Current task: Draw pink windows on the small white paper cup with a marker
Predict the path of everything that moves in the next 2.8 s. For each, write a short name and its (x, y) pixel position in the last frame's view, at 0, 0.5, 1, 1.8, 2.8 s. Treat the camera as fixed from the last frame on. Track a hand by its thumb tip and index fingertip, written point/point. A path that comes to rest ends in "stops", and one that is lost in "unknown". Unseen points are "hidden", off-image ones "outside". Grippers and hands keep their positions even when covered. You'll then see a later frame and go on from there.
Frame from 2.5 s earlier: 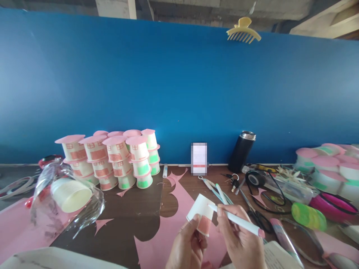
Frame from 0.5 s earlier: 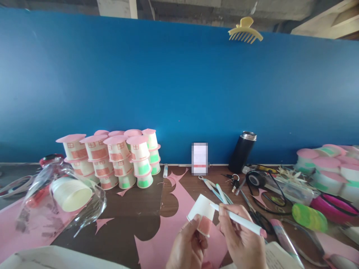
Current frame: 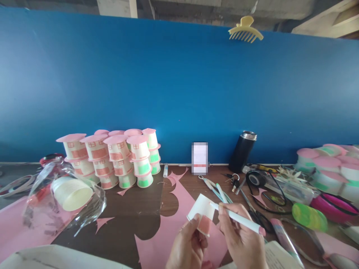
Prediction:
right hand: (221, 212)/(219, 211) (221, 212)/(220, 213) (220, 211)/(218, 213) (219, 212)/(218, 215) (218, 214)/(216, 218)

